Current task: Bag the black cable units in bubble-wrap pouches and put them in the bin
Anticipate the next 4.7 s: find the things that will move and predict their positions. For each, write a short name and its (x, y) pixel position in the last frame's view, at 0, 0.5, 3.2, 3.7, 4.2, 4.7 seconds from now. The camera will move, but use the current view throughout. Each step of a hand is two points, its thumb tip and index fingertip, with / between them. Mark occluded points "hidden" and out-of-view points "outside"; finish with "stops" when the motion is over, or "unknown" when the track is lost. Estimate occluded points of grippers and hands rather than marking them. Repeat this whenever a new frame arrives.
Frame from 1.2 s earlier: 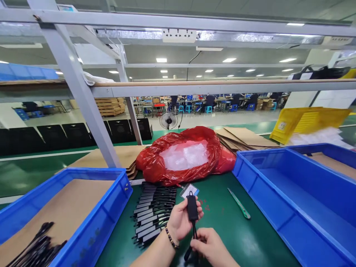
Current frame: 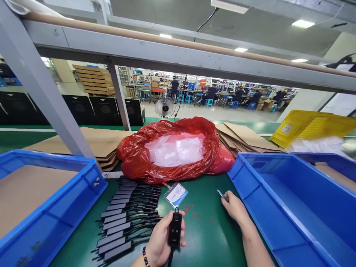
black cable unit: (175, 231) (178, 235) (185, 248) (185, 247) (181, 250) (177, 235)
green utility knife: (226, 199) (230, 215) (230, 215) (230, 215) (230, 215) (229, 200)
left hand: (173, 210)/(183, 213) (182, 221)/(187, 219) (195, 250)/(191, 249) (195, 249)/(191, 249) (185, 227)/(191, 242) (176, 215)/(187, 226)
right hand: (223, 198)/(225, 199) (216, 193)/(217, 189) unknown

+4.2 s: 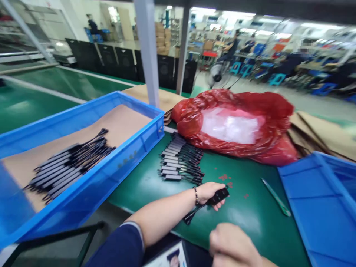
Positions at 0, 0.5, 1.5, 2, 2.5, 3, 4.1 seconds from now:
black cable unit: (218, 197) (218, 187) (218, 181) stops
green utility knife: (276, 198) (272, 187) (236, 184) stops
left hand: (225, 185)/(228, 197) (220, 174)/(228, 185) (220, 169)/(222, 176) stops

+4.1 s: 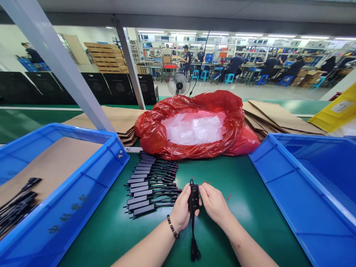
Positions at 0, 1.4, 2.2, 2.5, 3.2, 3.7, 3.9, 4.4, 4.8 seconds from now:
black cable unit: (194, 200) (195, 195) (195, 192) (195, 190) (197, 187) (202, 192) (206, 198) (201, 195) (205, 189)
bubble-wrap pouch: hidden hidden hidden hidden (209, 171) (240, 161) (229, 165) (212, 173) (213, 179)
green utility knife: (207, 197) (250, 180) (286, 200) stops
left hand: (190, 185)/(197, 190) (198, 214)/(196, 183) (200, 209)/(198, 188) (200, 207)/(200, 189) (202, 202)/(202, 188) (207, 207)/(205, 196) (207, 213)/(207, 201) (207, 206)/(197, 182) (206, 200)/(204, 194)
right hand: (200, 187)/(203, 197) (237, 168)/(243, 167) (195, 140)/(202, 139) (209, 136)/(209, 138) (216, 176)/(213, 169) (235, 167)/(232, 169) (230, 169)/(227, 172) (213, 191)/(216, 197) (215, 185)/(213, 191)

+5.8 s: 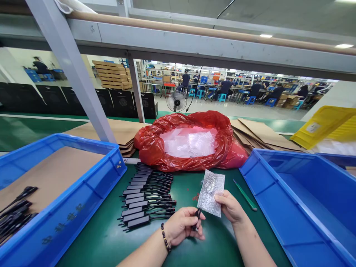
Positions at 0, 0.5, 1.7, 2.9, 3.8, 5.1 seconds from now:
black cable unit: (207, 199) (208, 199) (199, 215) (240, 205) (261, 202) (261, 205)
black cable unit: (139, 222) (139, 222) (139, 222) (139, 222) (139, 222) (178, 194)
bubble-wrap pouch: (211, 193) (212, 195) (201, 214) (237, 197) (260, 199) (264, 205)
left hand: (199, 219)/(204, 219) (202, 222)/(202, 223) (205, 224)/(204, 219) (212, 231)/(205, 225) (212, 234)/(206, 231) (197, 251)/(198, 257)
right hand: (214, 197)/(207, 199) (215, 202)/(209, 202) (201, 198)/(201, 205) (244, 207)/(245, 209) (272, 204)/(267, 203) (191, 204)/(195, 207)

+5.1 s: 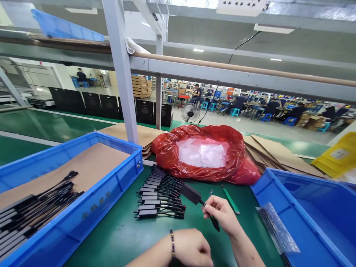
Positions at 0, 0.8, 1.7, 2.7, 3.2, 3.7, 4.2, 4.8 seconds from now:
black cable unit: (192, 195) (192, 203) (194, 211) (197, 212) (197, 211) (197, 212) (197, 211) (194, 208)
green utility knife: (231, 200) (231, 200) (225, 205) (211, 213) (211, 213) (210, 214) (210, 214) (216, 196)
left hand: (206, 253)/(206, 259) (190, 198)/(193, 199) (189, 200)/(200, 207) (195, 204)/(199, 211) (195, 204)/(198, 210) (195, 203)/(198, 210) (195, 203)/(198, 210) (193, 204)/(195, 208)
right hand: (203, 207)/(206, 211) (195, 228)/(199, 232) (221, 197)/(218, 191) (205, 204)/(206, 211) (205, 203)/(206, 212) (204, 203)/(206, 213) (204, 203)/(205, 213) (211, 189)/(215, 199)

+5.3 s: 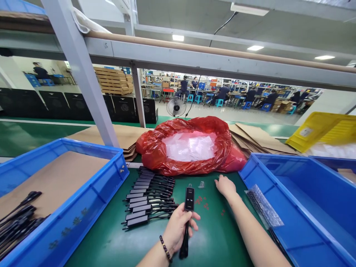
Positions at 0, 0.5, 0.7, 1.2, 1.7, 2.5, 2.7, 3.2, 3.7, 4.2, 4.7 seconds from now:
black cable unit: (190, 200) (189, 201) (188, 199) (188, 199) (198, 212) (195, 207) (198, 206) (195, 219) (193, 216) (226, 203) (258, 207)
bubble-wrap pouch: hidden hidden (202, 148) (200, 186) (208, 189) (200, 195) (202, 198) (196, 217) (194, 214) (226, 198) (256, 203)
green utility knife: (224, 185) (227, 187) (228, 188) (232, 191) stops
left hand: (195, 211)/(191, 209) (193, 210)/(192, 208) (191, 209)/(192, 206) (192, 209)/(192, 204) (200, 222)/(198, 213) (197, 214)/(196, 210) (198, 217)/(195, 207) (199, 223)/(200, 218) (199, 221)/(198, 214) (199, 219)/(197, 215) (203, 223)/(200, 222)
right hand: (216, 180)/(220, 179) (201, 155)/(204, 154) (203, 149)/(201, 149) (202, 189)/(197, 190) (210, 188)/(209, 191) (204, 199)/(206, 209) (206, 201)/(208, 211) (199, 206)/(204, 215) (195, 202)/(195, 208) (229, 199)/(233, 206) (257, 201)/(261, 206)

